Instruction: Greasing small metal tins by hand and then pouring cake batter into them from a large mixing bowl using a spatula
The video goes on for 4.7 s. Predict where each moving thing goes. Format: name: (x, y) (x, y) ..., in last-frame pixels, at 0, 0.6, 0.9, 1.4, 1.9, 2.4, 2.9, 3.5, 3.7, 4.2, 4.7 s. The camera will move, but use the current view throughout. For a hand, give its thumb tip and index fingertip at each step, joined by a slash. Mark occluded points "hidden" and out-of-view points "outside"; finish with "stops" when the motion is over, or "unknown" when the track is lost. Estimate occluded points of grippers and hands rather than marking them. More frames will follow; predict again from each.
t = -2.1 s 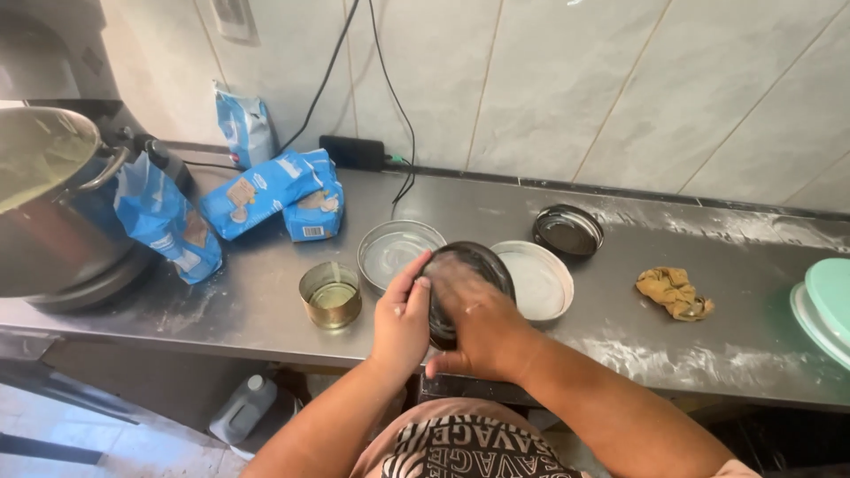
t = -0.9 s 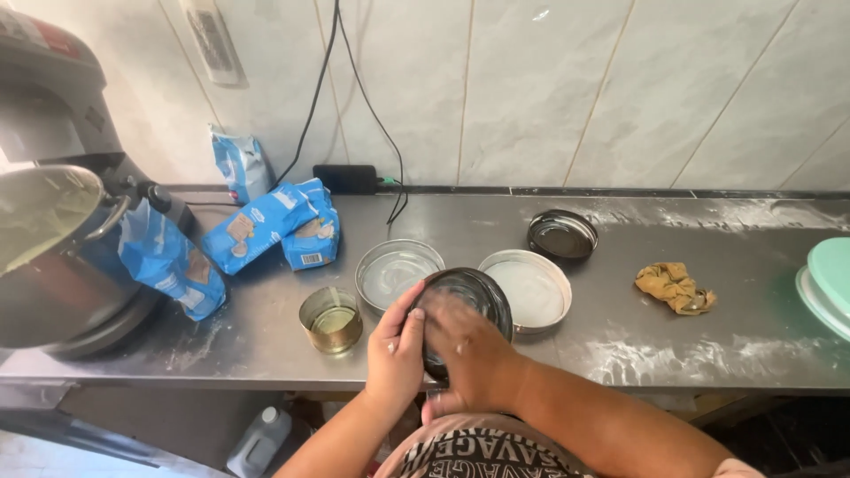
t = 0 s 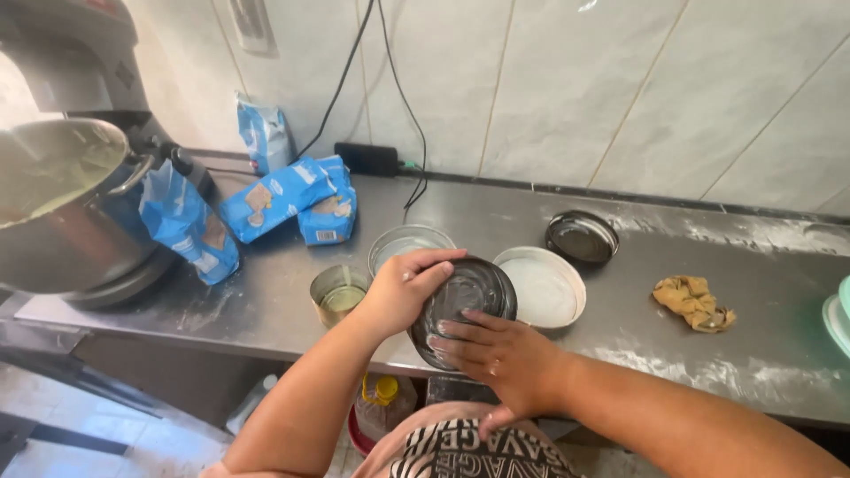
small dark metal tin: (462, 311) (463, 303) (469, 279) (489, 272) (491, 258) (476, 227) (479, 218) stops
small dark metal tin: (580, 239) (580, 239) (580, 239) (580, 239) (580, 239) (582, 245) (535, 244) (502, 275) (503, 266) (513, 270) (529, 265)
left hand: (450, 269)/(469, 261) (438, 275)/(447, 245) (461, 306)/(480, 281) (472, 305)/(477, 274) (466, 233)/(474, 214) (456, 209)/(445, 207) (521, 243)/(501, 209) (489, 270)/(492, 228) (485, 266)/(486, 227) (482, 256)/(489, 224) (498, 289)/(501, 249)
right hand: (475, 434)/(433, 341) (451, 371)/(441, 282) (513, 274)/(428, 282) (482, 351)/(459, 258) (508, 340)/(507, 283) (596, 279)/(591, 274) (545, 292)/(541, 292) (531, 317)/(514, 279) (506, 346)/(500, 294) (460, 378)/(447, 314) (530, 323)/(476, 275)

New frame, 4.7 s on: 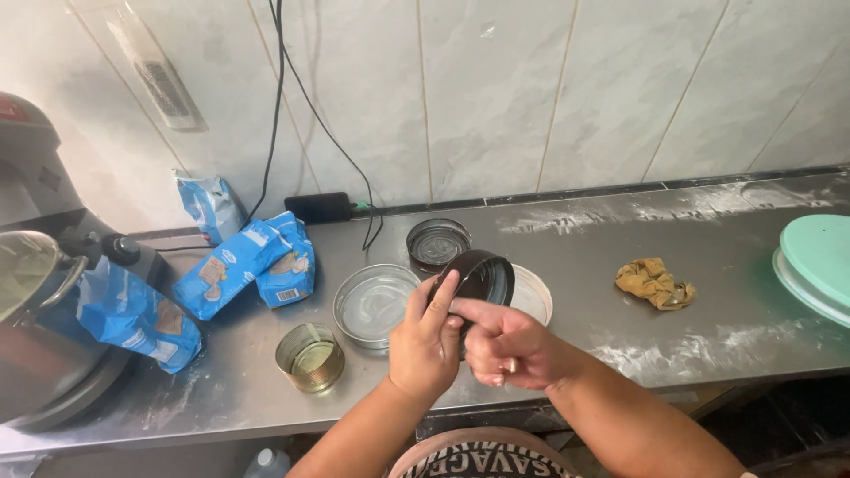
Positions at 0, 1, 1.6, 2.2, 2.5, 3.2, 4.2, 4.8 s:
small dark metal tin: (478, 287) (468, 324) (450, 329) (455, 331) (454, 317) (447, 325) (437, 330) (446, 325)
left hand: (455, 316)/(451, 275) (441, 307)/(434, 275) (420, 300)/(422, 279) (421, 302)/(423, 281) (414, 301)/(418, 277) (406, 312)/(412, 284) (404, 305)/(415, 282) (401, 314)/(405, 285)
right hand: (482, 348)/(429, 307) (478, 319)/(490, 325) (516, 300)/(484, 294) (482, 374)/(478, 311) (455, 440)/(431, 333) (463, 425)/(451, 317) (466, 449)/(423, 364) (425, 436)/(398, 337)

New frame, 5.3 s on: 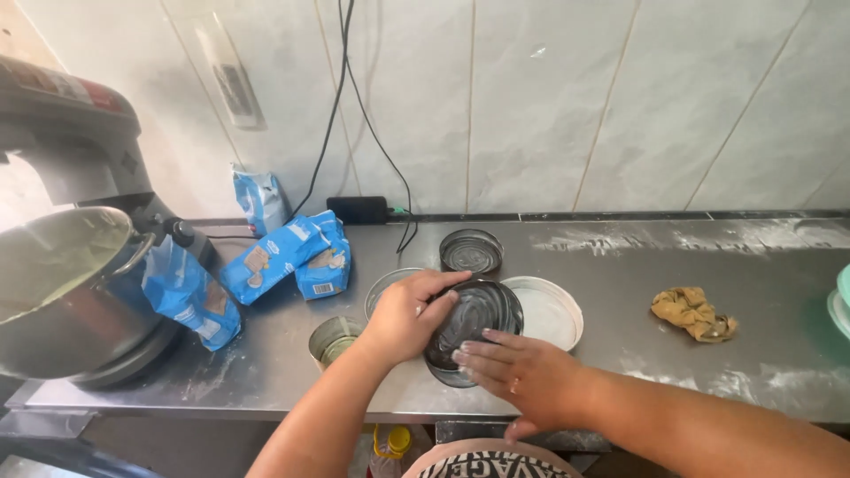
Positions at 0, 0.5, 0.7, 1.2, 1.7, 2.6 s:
small dark metal tin: (471, 329) (483, 309) (474, 293) (491, 320) (510, 333) (621, 331)
left hand: (453, 294)/(470, 277) (445, 291)/(454, 265) (444, 307)/(441, 275) (451, 319)/(451, 287) (476, 319)/(480, 291) (613, 317)/(575, 300)
right hand: (508, 444)/(465, 365) (466, 410)/(457, 310) (486, 352)/(448, 300) (471, 413)/(442, 329) (520, 405)/(510, 375) (693, 319)/(712, 330)

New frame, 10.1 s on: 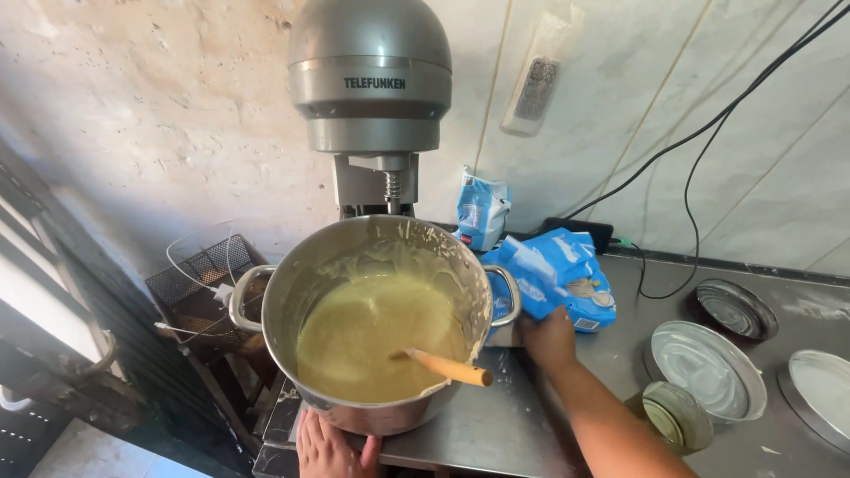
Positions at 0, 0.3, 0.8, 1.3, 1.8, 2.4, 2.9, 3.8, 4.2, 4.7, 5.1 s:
open blue flour bag: (521, 285) (522, 258) (516, 266) stops
large steel mixing bowl: (376, 319) (376, 319) (379, 320) (376, 320) (424, 349) (528, 409) (736, 387) outside (846, 259) (818, 258) (817, 265)
wooden-handled spatula: (438, 364) (438, 364) (438, 364) (438, 364) (438, 364) (438, 364) (718, 472) outside (811, 292) (807, 332) (840, 369)
left hand: (378, 429)/(318, 407) (382, 434)/(315, 409) (394, 444)/(334, 378) (338, 416)/(328, 402) (327, 291)/(317, 274) (385, 413)/(337, 410) (624, 424)/(618, 449) (769, 333)/(770, 352) (749, 308)/(753, 321) (735, 308)/(725, 327) (733, 308)/(725, 328)
right hand: (522, 313)/(535, 288) (500, 291)/(538, 271) (478, 348)/(511, 314) (450, 402)/(496, 383) (484, 444)/(524, 429) (605, 472)/(641, 471) outside/(756, 477) outside (843, 339)/(822, 309) (836, 380)/(818, 360) outside/(838, 388)

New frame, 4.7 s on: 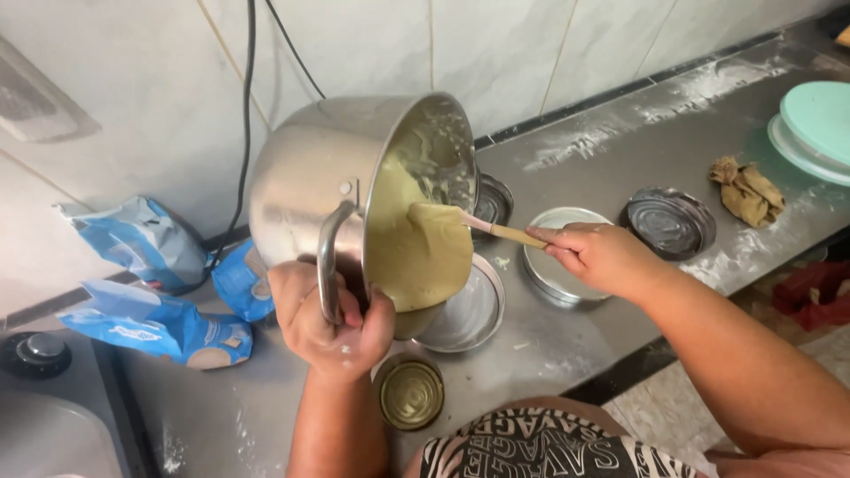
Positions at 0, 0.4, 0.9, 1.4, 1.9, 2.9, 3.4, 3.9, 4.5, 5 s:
large steel mixing bowl: (368, 212) (374, 216) (372, 215) (360, 211) (361, 210) (366, 206) (357, 198) (339, 197) (333, 198) (331, 195)
wooden-handled spatula: (494, 230) (523, 260) (501, 206) (496, 249) (523, 281) (509, 282) (535, 299) (543, 283) (540, 275) (532, 281)
left hand: (362, 286)/(350, 325) (366, 282)/(354, 323) (360, 281)/(349, 323) (355, 273)/(343, 319) (356, 264)/(342, 310) (351, 254)/(339, 299) (338, 250)/(330, 291) (316, 254)/(305, 299) stops
right hand: (547, 251)/(532, 236) (571, 278)/(551, 259) (544, 234)/(531, 214) (545, 270)/(526, 251) (573, 298)/(554, 278) (551, 304)/(535, 284) (586, 323)/(571, 301) (593, 322)/(579, 296) (597, 303)/(577, 284) (586, 305)/(566, 290)

